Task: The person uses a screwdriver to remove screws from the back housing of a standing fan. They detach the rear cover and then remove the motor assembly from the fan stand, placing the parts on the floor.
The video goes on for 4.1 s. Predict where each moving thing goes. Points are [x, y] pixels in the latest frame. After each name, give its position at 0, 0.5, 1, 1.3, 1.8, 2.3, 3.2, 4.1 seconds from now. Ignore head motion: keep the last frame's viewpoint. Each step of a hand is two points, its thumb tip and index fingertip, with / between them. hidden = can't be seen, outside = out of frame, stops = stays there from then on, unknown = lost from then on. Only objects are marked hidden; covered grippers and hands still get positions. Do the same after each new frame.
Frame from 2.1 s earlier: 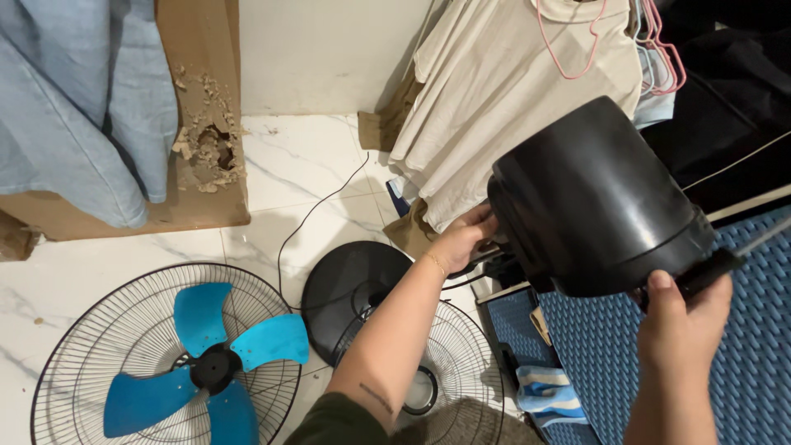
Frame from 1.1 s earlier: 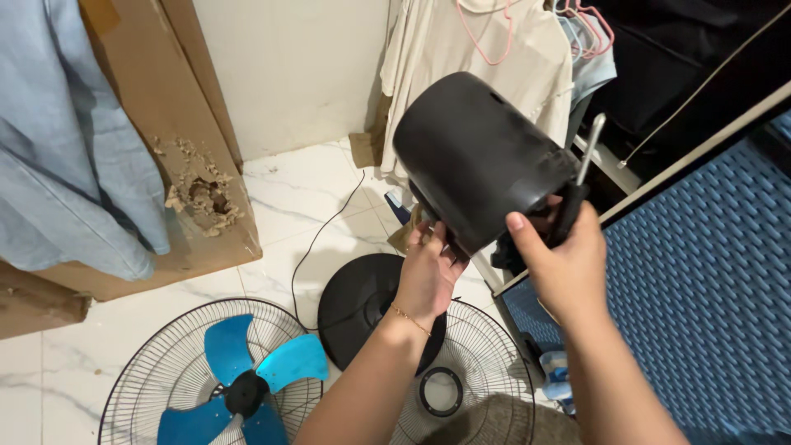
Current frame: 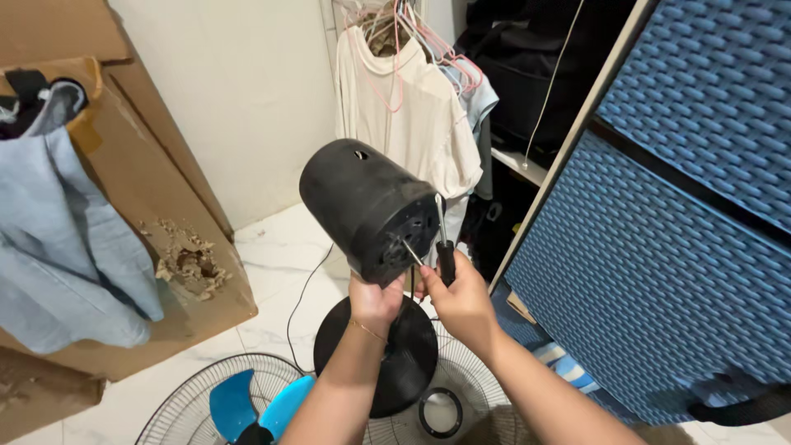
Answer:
black standing fan with motor housing: [368, 208] [379, 208] [380, 210] [378, 213] [373, 208] [379, 213] [381, 201] [386, 213]
black-handled screwdriver: [444, 244] [445, 241] [446, 244] [434, 244] [438, 248] [452, 246] [479, 191] [495, 226]
left hand: [362, 244]/[378, 230] [363, 245]/[376, 232] [365, 250]/[378, 237] [360, 248]/[372, 235] [355, 242]/[366, 230] [368, 252]/[380, 242] [392, 249]/[370, 223] [328, 151]/[321, 142]
right hand: [424, 269]/[430, 273] [423, 270]/[429, 271] [421, 268]/[430, 271] [412, 274]/[420, 276] [415, 278]/[424, 281] [426, 269]/[436, 275] [452, 204]/[453, 195] [471, 244]/[476, 251]

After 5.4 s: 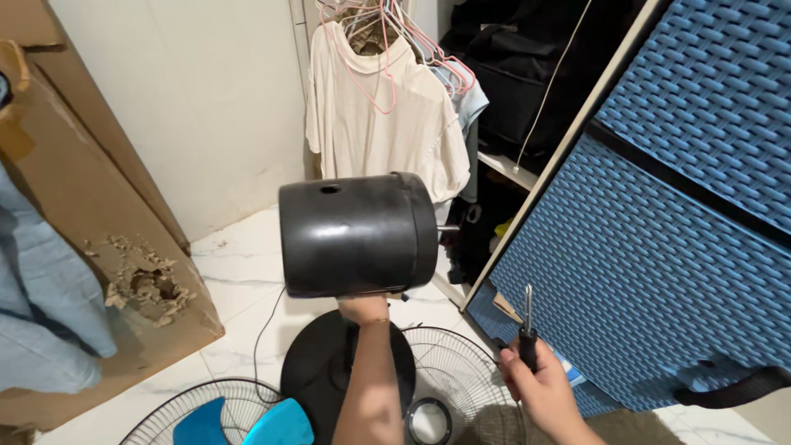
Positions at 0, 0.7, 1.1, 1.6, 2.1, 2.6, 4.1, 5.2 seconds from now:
black standing fan with motor housing: [358, 236] [353, 239] [355, 230] [354, 252] [340, 247] [356, 261] [365, 260] [358, 262]
black-handled screwdriver: [528, 335] [488, 291] [478, 277] [425, 241] [427, 229] [421, 210] [409, 219] [403, 217]
left hand: [366, 267]/[358, 270] [360, 275]/[355, 255] [382, 272]/[378, 251] [364, 313]/[366, 287] [278, 181]/[258, 158] [356, 203]/[346, 179] [350, 187]/[346, 178] [348, 191]/[342, 184]
right hand: [506, 356]/[514, 363] [496, 321]/[487, 314] [488, 310]/[480, 303] [436, 268]/[446, 241] [438, 250]/[444, 225] [434, 230]/[437, 209] [413, 238]/[414, 223] [416, 239]/[420, 227]

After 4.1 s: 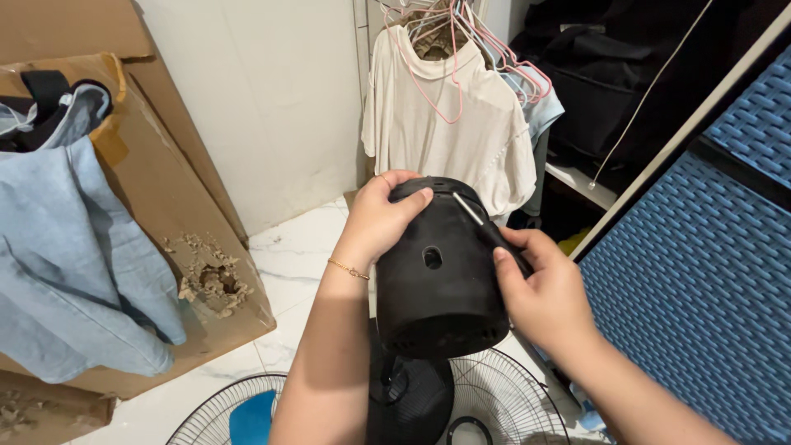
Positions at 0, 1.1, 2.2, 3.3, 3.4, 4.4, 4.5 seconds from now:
black-handled screwdriver: [489, 230] [483, 227] [462, 312] [431, 349] [430, 347] [433, 355] [416, 347]
left hand: [428, 192]/[422, 183] [426, 196]/[417, 188] [432, 185]/[412, 180] [427, 177]/[418, 182] [418, 174]/[419, 182] [388, 187]/[412, 184] [352, 186]/[381, 182]
right hand: [494, 250]/[494, 234] [496, 252]/[499, 238] [459, 313]/[499, 293] [461, 339]/[470, 310] [460, 337]/[473, 313] [454, 345]/[470, 321] [439, 336]/[461, 319]

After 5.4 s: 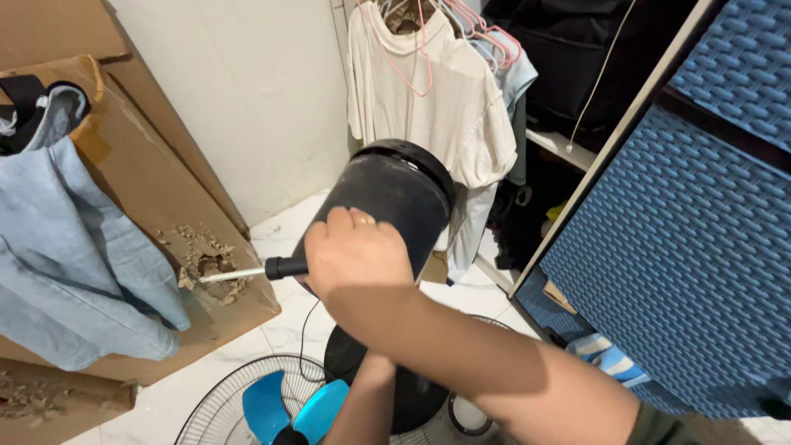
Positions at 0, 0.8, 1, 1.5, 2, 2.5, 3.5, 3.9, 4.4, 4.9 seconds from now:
black standing fan with motor housing: [383, 210] [374, 238] [376, 235] [363, 238] [359, 226] [355, 232] [346, 230] [347, 228] [345, 239] [338, 245]
black-handled screwdriver: [268, 268] [454, 147] [462, 140] [458, 155] [457, 127] [461, 156] [444, 228] [442, 262] [427, 296] [441, 248]
left hand: [413, 293]/[402, 271] [416, 282]/[403, 253] [416, 289]/[403, 258] [393, 326]/[259, 295] [392, 305]/[259, 274] [389, 304]/[266, 280] [374, 297]/[263, 266] [370, 294]/[257, 270] [370, 316]/[254, 286] [362, 327]/[245, 311]
right hand: [305, 280]/[327, 248] [427, 170]/[440, 177] [431, 165]/[446, 174] [424, 178]/[446, 191] [417, 159]/[444, 171] [420, 181]/[442, 192] [419, 245]/[421, 235] [442, 288]/[442, 275] [435, 317]/[429, 308] [426, 265]/[423, 267]

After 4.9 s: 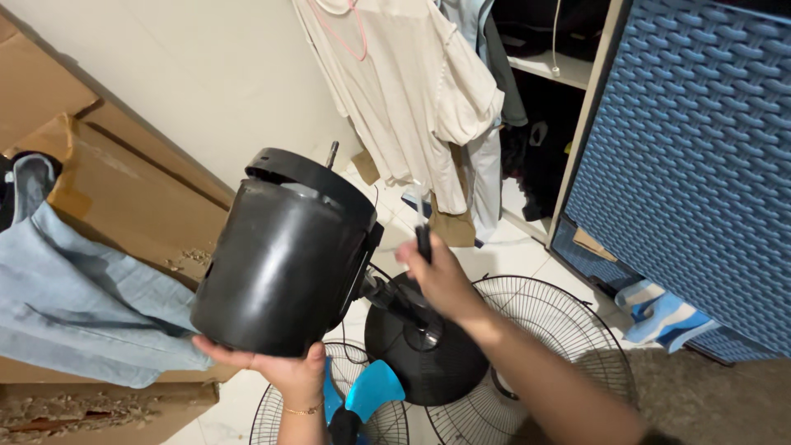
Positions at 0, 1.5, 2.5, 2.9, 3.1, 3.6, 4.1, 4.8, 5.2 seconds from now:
black standing fan with motor housing: [288, 253] [318, 201] [325, 187] [324, 197] [330, 195] [296, 195] [319, 170] [318, 191] [332, 174]
black-handled screwdriver: [423, 230] [483, 284] [425, 216] [419, 213] [423, 211] [424, 186] [443, 264] [427, 328] [440, 288]
left hand: [321, 342]/[198, 341] [359, 261]/[372, 238] [351, 295]/[311, 286] [334, 295]/[314, 293] [330, 292]/[312, 290] [362, 303]/[358, 288] [231, 254]/[208, 218] [307, 277]/[262, 219] [351, 247]/[315, 213]
right hand: [407, 252]/[406, 254] [471, 300]/[473, 306] [396, 242]/[399, 223] [393, 235]/[390, 218] [399, 232]/[398, 219] [408, 192]/[403, 204] [444, 261]/[432, 277] [422, 342]/[417, 338] [421, 291]/[418, 297]

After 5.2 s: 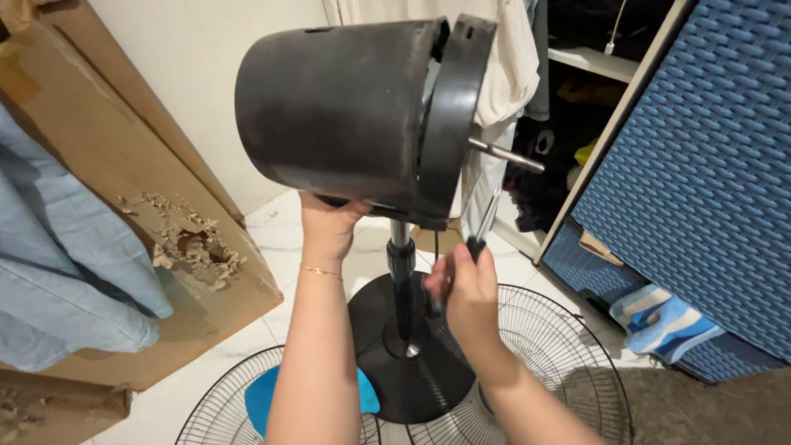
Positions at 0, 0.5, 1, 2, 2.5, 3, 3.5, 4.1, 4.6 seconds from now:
black standing fan with motor housing: [362, 120] [388, 111] [363, 116] [377, 129] [384, 123] [406, 123] [442, 122] [434, 139] [333, 134]
black-handled screwdriver: [477, 242] [474, 272] [519, 181] [541, 62] [555, 64] [570, 70] [591, 83] [583, 125] [677, 248]
left hand: [376, 197]/[339, 158] [390, 200]/[333, 153] [381, 204]/[318, 160] [394, 209]/[368, 170] [394, 204]/[371, 171] [398, 204]/[374, 169] [403, 211]/[330, 149] [402, 225]/[361, 172] [333, 225]/[332, 178]
right hand: [456, 245]/[450, 254] [457, 279]/[454, 297] [470, 223]/[486, 181] [444, 144]/[508, 72] [479, 167]/[524, 63] [489, 183]/[535, 70] [515, 185]/[556, 104] [495, 207]/[538, 122] [676, 228]/[659, 221]

